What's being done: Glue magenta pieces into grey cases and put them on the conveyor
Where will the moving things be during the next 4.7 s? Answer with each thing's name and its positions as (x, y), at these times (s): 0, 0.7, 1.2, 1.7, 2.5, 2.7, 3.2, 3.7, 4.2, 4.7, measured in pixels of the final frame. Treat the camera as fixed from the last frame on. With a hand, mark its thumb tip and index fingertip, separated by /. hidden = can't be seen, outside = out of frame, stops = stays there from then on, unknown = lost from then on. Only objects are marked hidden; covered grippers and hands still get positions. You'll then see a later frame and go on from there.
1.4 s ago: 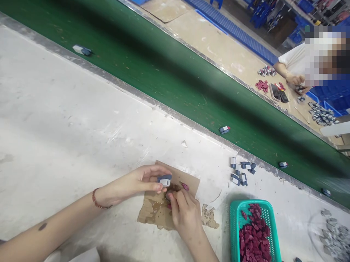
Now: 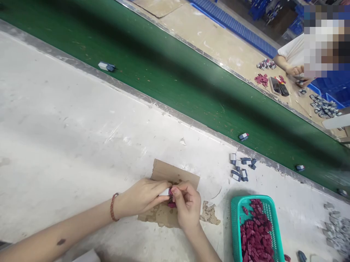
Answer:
grey and navy case: (166, 192) (169, 203) (196, 114) (276, 155) stops
grey and navy case: (107, 67) (107, 67) (107, 67) (148, 85) (166, 168) (167, 172) (166, 177) (168, 188) (171, 192) (179, 172)
magenta piece: (172, 192) (180, 206) (199, 115) (214, 124) stops
magenta piece: hidden hidden hidden hidden (169, 196) (170, 194) (178, 193) (177, 187) (179, 194) (188, 173)
left hand: (169, 196)/(164, 199) (169, 205)/(170, 203) (190, 119)/(192, 114) (153, 86)/(154, 86) (172, 164)/(171, 161) (169, 173)/(174, 166) (168, 176)/(164, 189) (169, 189)/(170, 194) (168, 193)/(164, 199) (167, 174)/(173, 165)
right hand: (175, 186)/(173, 197) (186, 206)/(177, 214) (248, 215)/(241, 211) (246, 213)/(242, 209) (175, 197)/(167, 199) (175, 197)/(166, 200) (180, 194)/(177, 194) (179, 189)/(176, 188) (176, 194)/(170, 197) (251, 211)/(246, 208)

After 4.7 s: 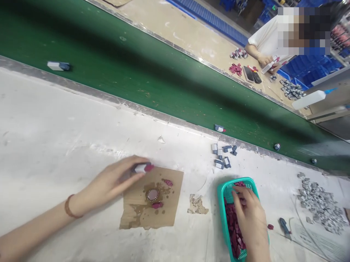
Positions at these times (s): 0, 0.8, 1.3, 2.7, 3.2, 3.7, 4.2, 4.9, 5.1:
grey and navy case: (141, 168) (246, 138) stops
grey and navy case: (59, 66) (59, 66) (86, 74) (116, 170) (130, 182) (129, 184) (117, 197) (134, 196) (143, 197)
magenta piece: (149, 167) (233, 130) stops
magenta piece: hidden (221, 196) (158, 186) (142, 191) (147, 183) (138, 183) (122, 191) (136, 193) (147, 196)
left hand: (144, 173)/(151, 163) (151, 103)/(153, 98) (102, 83)/(104, 73) (141, 173)/(139, 175) (145, 186)/(157, 176) (143, 185)/(152, 193) (138, 190)/(141, 216) (147, 199)/(136, 212) (151, 199)/(143, 213)
right hand: (233, 192)/(230, 190) (221, 192)/(218, 185) (173, 187)/(169, 185) (162, 192)/(155, 194) (166, 185)/(165, 185) (160, 188)/(158, 188) (151, 196)/(148, 196) (153, 196)/(149, 200) (158, 200)/(152, 201)

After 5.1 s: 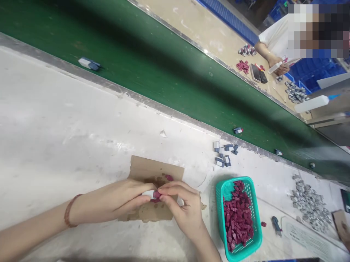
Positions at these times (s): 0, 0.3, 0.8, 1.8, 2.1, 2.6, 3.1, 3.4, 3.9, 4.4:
grey and navy case: (149, 194) (153, 128) (250, 137) stops
grey and navy case: (89, 64) (89, 64) (112, 75) (119, 77) (119, 109) (116, 147) (131, 174) (139, 183) (139, 184) (142, 186)
magenta piece: (157, 195) (163, 130) (177, 97) stops
magenta piece: hidden hidden (232, 201) (153, 187) (152, 187) (158, 186) (165, 184) (159, 184) (150, 184) (151, 186)
left hand: (154, 194)/(144, 207) (157, 131)/(159, 126) (148, 85)/(147, 77) (132, 82)/(130, 76) (137, 113)/(139, 110) (132, 150)/(135, 139) (143, 178)/(150, 171) (148, 187)/(147, 189) (148, 189)/(144, 193) (150, 190)/(144, 194)
right hand: (161, 196)/(155, 196) (230, 197)/(226, 193) (233, 199)/(231, 193) (158, 189)/(152, 194) (158, 190)/(148, 194) (162, 187)/(150, 195) (168, 182)/(166, 184) (163, 184)/(160, 184) (154, 185)/(148, 188) (153, 187)/(149, 190)

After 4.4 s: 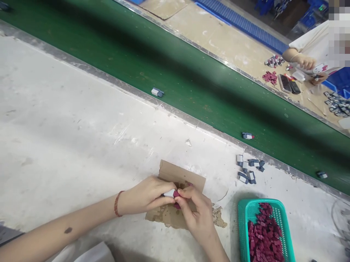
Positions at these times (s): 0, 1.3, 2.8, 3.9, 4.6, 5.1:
grey and navy case: (170, 193) (248, 135) stops
grey and navy case: (157, 92) (184, 109) (169, 177) (170, 197) (180, 143) (185, 117)
magenta piece: (176, 194) hidden (252, 132) stops
magenta piece: hidden (254, 221) hidden (176, 196) (186, 146) (192, 119)
left hand: (177, 199)/(169, 201) (186, 110)/(184, 107) (175, 183)/(177, 175) (173, 193)/(162, 204) unknown
right hand: (178, 196)/(175, 198) (258, 221)/(257, 231) (181, 197)/(171, 204) (178, 198)/(172, 200) (208, 215)/(202, 215) (260, 219)/(256, 217)

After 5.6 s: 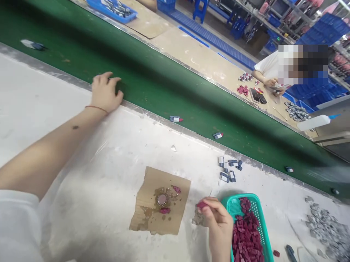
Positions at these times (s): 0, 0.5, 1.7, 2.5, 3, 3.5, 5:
grey and navy case: (95, 78) (123, 89) (157, 190) (158, 199) (180, 129) (231, 143) (231, 143)
grey and navy case: hidden hidden (220, 162) (220, 162) (220, 162) (222, 165) (155, 173)
magenta piece: (202, 206) (166, 198) (169, 193) (166, 196) (198, 136) (210, 135) (210, 135)
magenta piece: hidden hidden hidden hidden hidden (245, 218) (160, 195)
left hand: (129, 92)/(126, 80) (124, 86)/(127, 89) (159, 187)/(161, 200) (162, 197)/(152, 213) (186, 132)/(186, 126) (216, 162)/(221, 163) (160, 175)/(161, 173)
right hand: (204, 206)/(202, 205) (170, 202)/(164, 204) (175, 197)/(173, 198) (166, 201)/(161, 203) (242, 222)/(237, 219) (246, 217)/(241, 214) (164, 196)/(159, 207)

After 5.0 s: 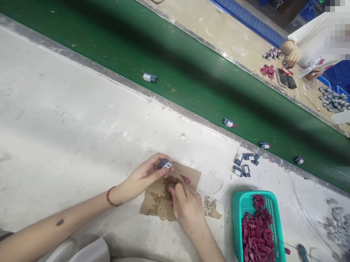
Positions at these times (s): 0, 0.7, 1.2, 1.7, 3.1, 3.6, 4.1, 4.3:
grey and navy case: (165, 165) (168, 185) (169, 187) (165, 141) (186, 105) stops
grey and navy case: (150, 78) (150, 78) (150, 78) (150, 78) (175, 163) (163, 168) (169, 179) (168, 182)
magenta piece: (171, 188) (180, 190) (176, 189) (176, 143) (211, 119) stops
magenta piece: hidden hidden hidden hidden (188, 194) (170, 189) (177, 188) (180, 188)
left hand: (170, 167)/(171, 164) (170, 187)/(175, 182) (172, 189)/(176, 187) (169, 144)/(173, 139) (180, 163)/(180, 155) (171, 174)/(169, 167) (172, 180)/(171, 173) (172, 189)/(165, 179)
right hand: (174, 188)/(169, 198) (188, 187)/(185, 190) (178, 187)/(176, 194) (246, 208)/(239, 203) (192, 195)/(187, 193) (174, 192)/(168, 195) (176, 193)/(167, 198) (183, 189)/(179, 190)

